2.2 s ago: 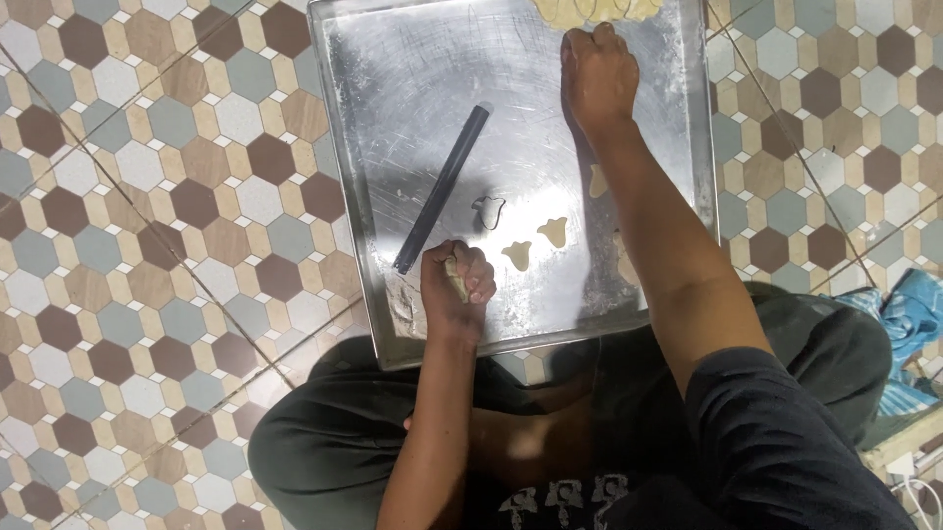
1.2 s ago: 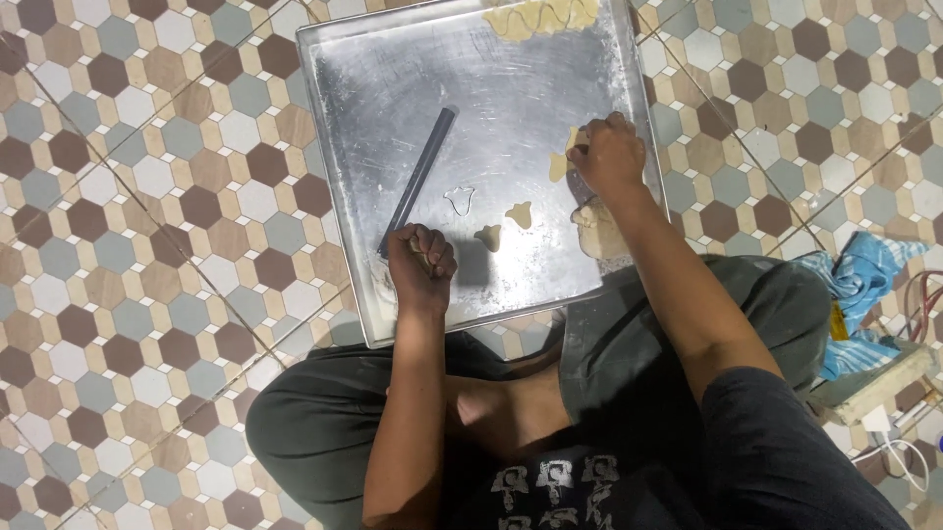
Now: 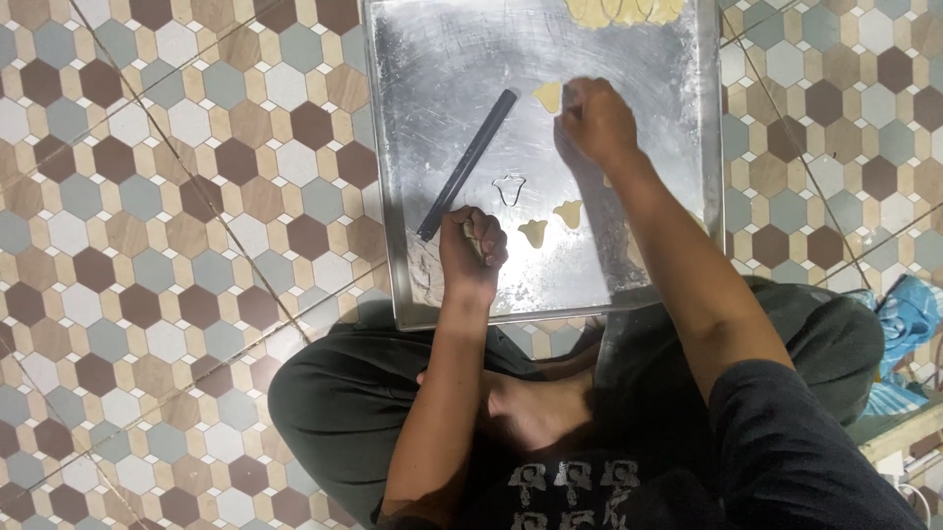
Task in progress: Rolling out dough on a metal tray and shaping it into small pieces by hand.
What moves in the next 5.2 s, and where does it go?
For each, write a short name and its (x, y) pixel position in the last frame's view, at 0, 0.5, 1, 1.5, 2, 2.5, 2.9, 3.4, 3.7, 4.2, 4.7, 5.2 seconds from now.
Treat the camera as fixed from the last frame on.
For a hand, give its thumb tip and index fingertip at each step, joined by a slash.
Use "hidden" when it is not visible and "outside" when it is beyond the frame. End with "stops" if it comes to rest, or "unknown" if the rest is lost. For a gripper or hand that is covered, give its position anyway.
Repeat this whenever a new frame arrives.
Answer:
bell-shaped dough cutout: (548, 97) (543, 85) (530, 37) (527, 5) (530, 4) stops
right hand: (577, 117)/(570, 95) (545, 106)/(559, 110) (536, 59)/(548, 65) (532, 28)/(543, 30) (533, 21)/(542, 29) (525, 21)/(542, 32) (532, 15)/(542, 26) (531, 14)/(541, 29) (527, 15)/(542, 24) (570, 87)/(579, 57) (612, 186)/(626, 163) (600, 176)/(617, 155)

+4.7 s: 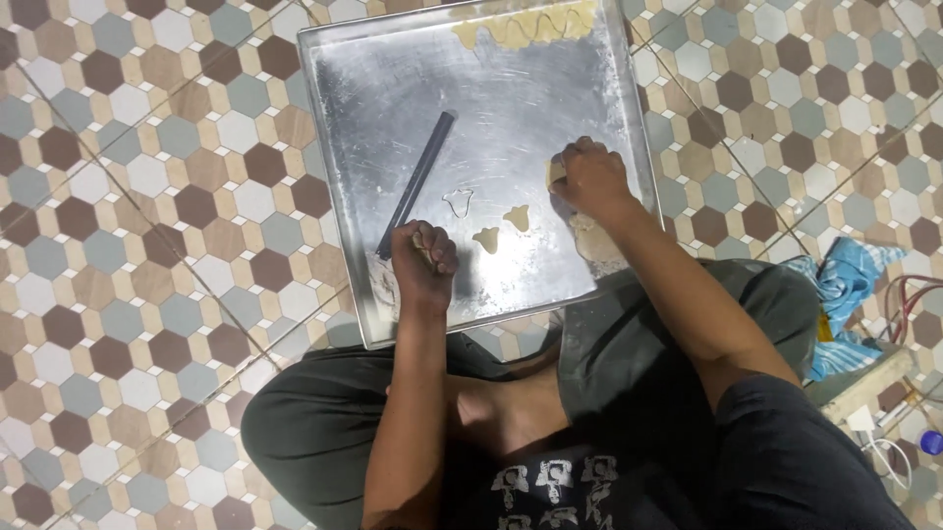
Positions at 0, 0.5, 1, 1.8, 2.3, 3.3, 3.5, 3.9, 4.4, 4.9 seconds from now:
bell-shaped dough cutout: (556, 172) (544, 165) (522, 153) (511, 139) (476, 69) (471, 45) stops
right hand: (557, 187)/(567, 165) (545, 179)/(558, 158) (532, 173)/(544, 140) (529, 153)/(528, 136) (495, 88)/(496, 76) (487, 62)/(495, 49) (485, 61)/(495, 49) (485, 61)/(488, 52) (486, 65)/(494, 65) (488, 64)/(493, 61)

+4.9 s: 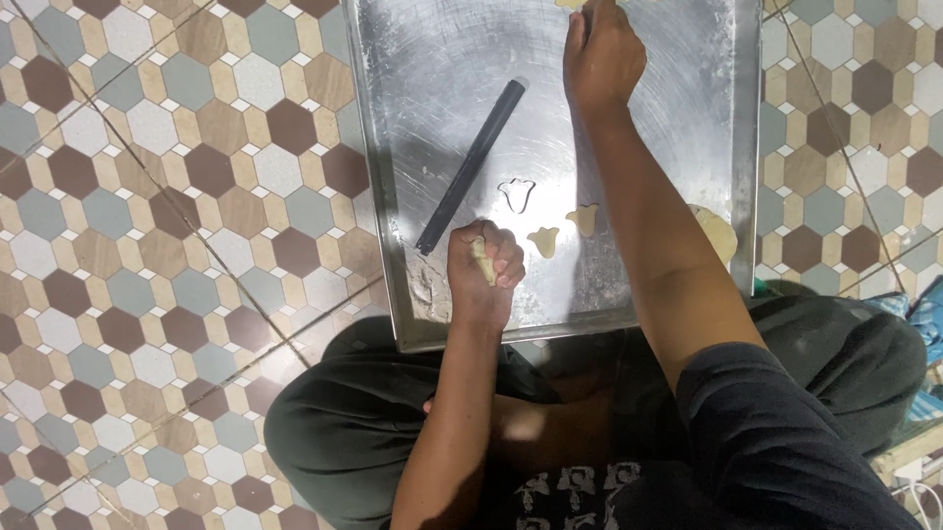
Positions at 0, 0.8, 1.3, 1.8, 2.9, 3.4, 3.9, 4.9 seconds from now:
bell-shaped dough cutout: (570, 3) hidden hidden outside stops
bell-shaped dough cutout: (584, 219) (584, 219) (582, 215) (579, 210) (578, 164) (577, 133) (554, 70) outside
small wad of dough: (483, 258) (477, 251) (470, 268) (469, 277) (472, 277) (471, 272) (470, 263) (465, 253)
left hand: (483, 231)/(484, 254) (467, 221)/(474, 249) (461, 235)/(469, 267) (461, 242)/(469, 271) (463, 243)/(471, 275) (461, 241)/(467, 271) (463, 234)/(466, 261) (462, 223)/(465, 249)
right hand: (582, 19)/(590, 16) (572, 99)/(577, 88) (601, 244)/(596, 202) (597, 229)/(602, 214) (596, 190)/(603, 157) (591, 156)/(594, 135) (568, 92)/(571, 77) (515, 11)/outside

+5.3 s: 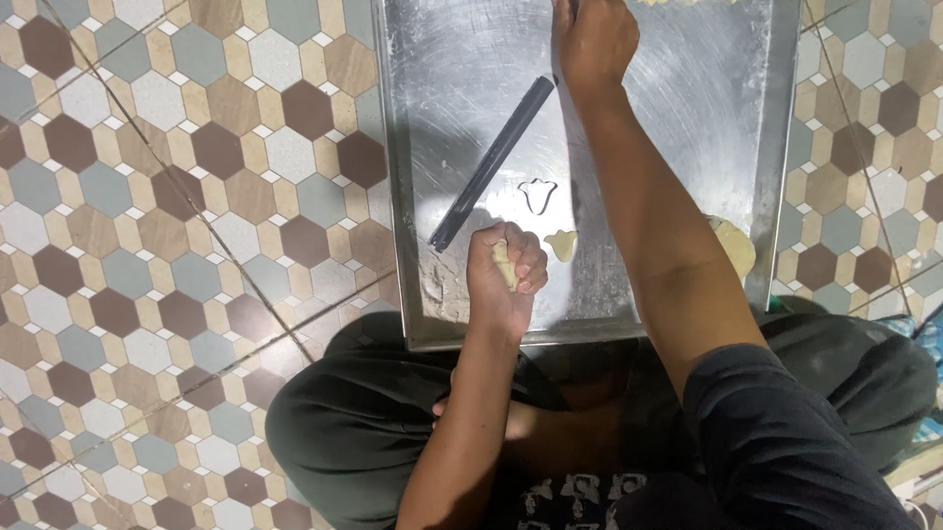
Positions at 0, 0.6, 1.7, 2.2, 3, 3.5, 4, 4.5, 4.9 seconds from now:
bell-shaped dough cutout: (561, 244) (561, 244) (569, 248) (570, 247) (586, 146) (520, 26) (521, 26) (511, 4) outside
left hand: (501, 227)/(504, 256) (500, 227)/(506, 257) (485, 235)/(496, 263) (489, 244)/(498, 273) (496, 237)/(504, 265) (491, 242)/(501, 264) (494, 247)/(500, 267) (494, 236)/(502, 264) (496, 235)/(503, 260)
right hand: outside/(577, 4) outside (587, 264)/(588, 235) (580, 273)/(588, 245) (597, 150)/(597, 151) (544, 29)/(558, 8) (527, 56)/(537, 56) (534, 29)/(534, 36) (481, 66)/(503, 23)

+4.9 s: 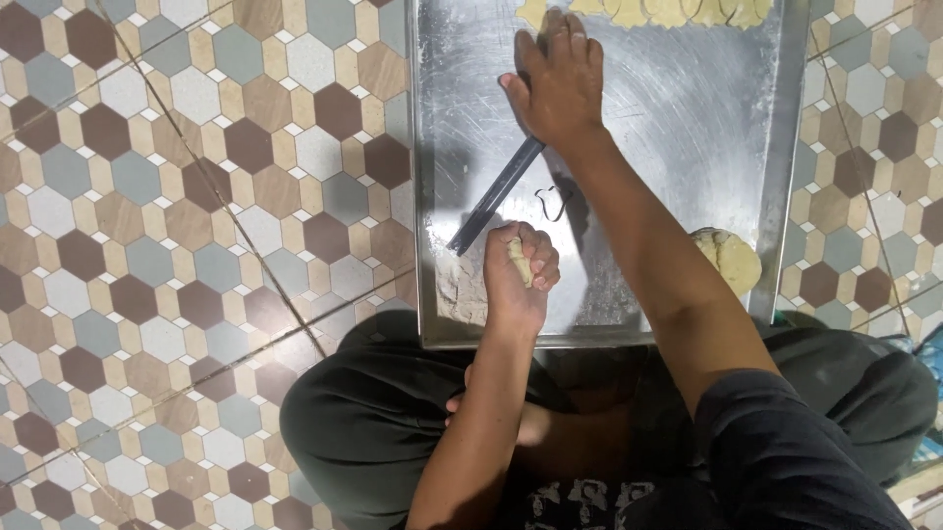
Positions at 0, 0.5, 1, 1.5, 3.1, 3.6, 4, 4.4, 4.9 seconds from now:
bell-shaped dough cutout: (532, 10) (541, 5) (554, 6) (550, 6) outside stops
right hand: (501, 72)/(523, 33) (503, 54)/(532, 10) (518, 56)/(543, 16) (548, 34)/(568, 13) unknown

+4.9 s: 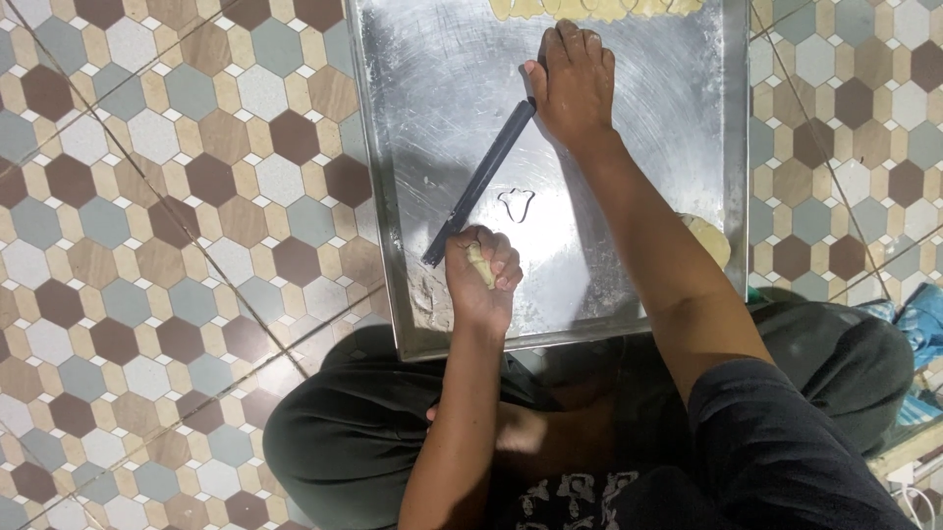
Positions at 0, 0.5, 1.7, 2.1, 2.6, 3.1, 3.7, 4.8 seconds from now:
metal cookie cutter: (516, 205) (516, 205) (528, 183) (634, 169) (702, 239) stops
small wad of dough: (480, 264) (489, 271) (497, 257) (503, 260) hidden hidden hidden (609, 294)
left hand: (473, 236)/(480, 257) (482, 237)/(494, 256) (496, 250)/(498, 226) (500, 231)/(505, 244) (594, 272)/(607, 265) (545, 264)/(590, 262) (588, 277)/(589, 288) (608, 279)/(598, 256)
right hand: (524, 61)/(544, 52) (581, 241)/(581, 202) (522, 202)/(524, 175) (629, 181)/(640, 147) (588, 342)/(587, 296) (591, 320)/(611, 345) (620, 351)/(625, 260) (598, 288)/(587, 299)

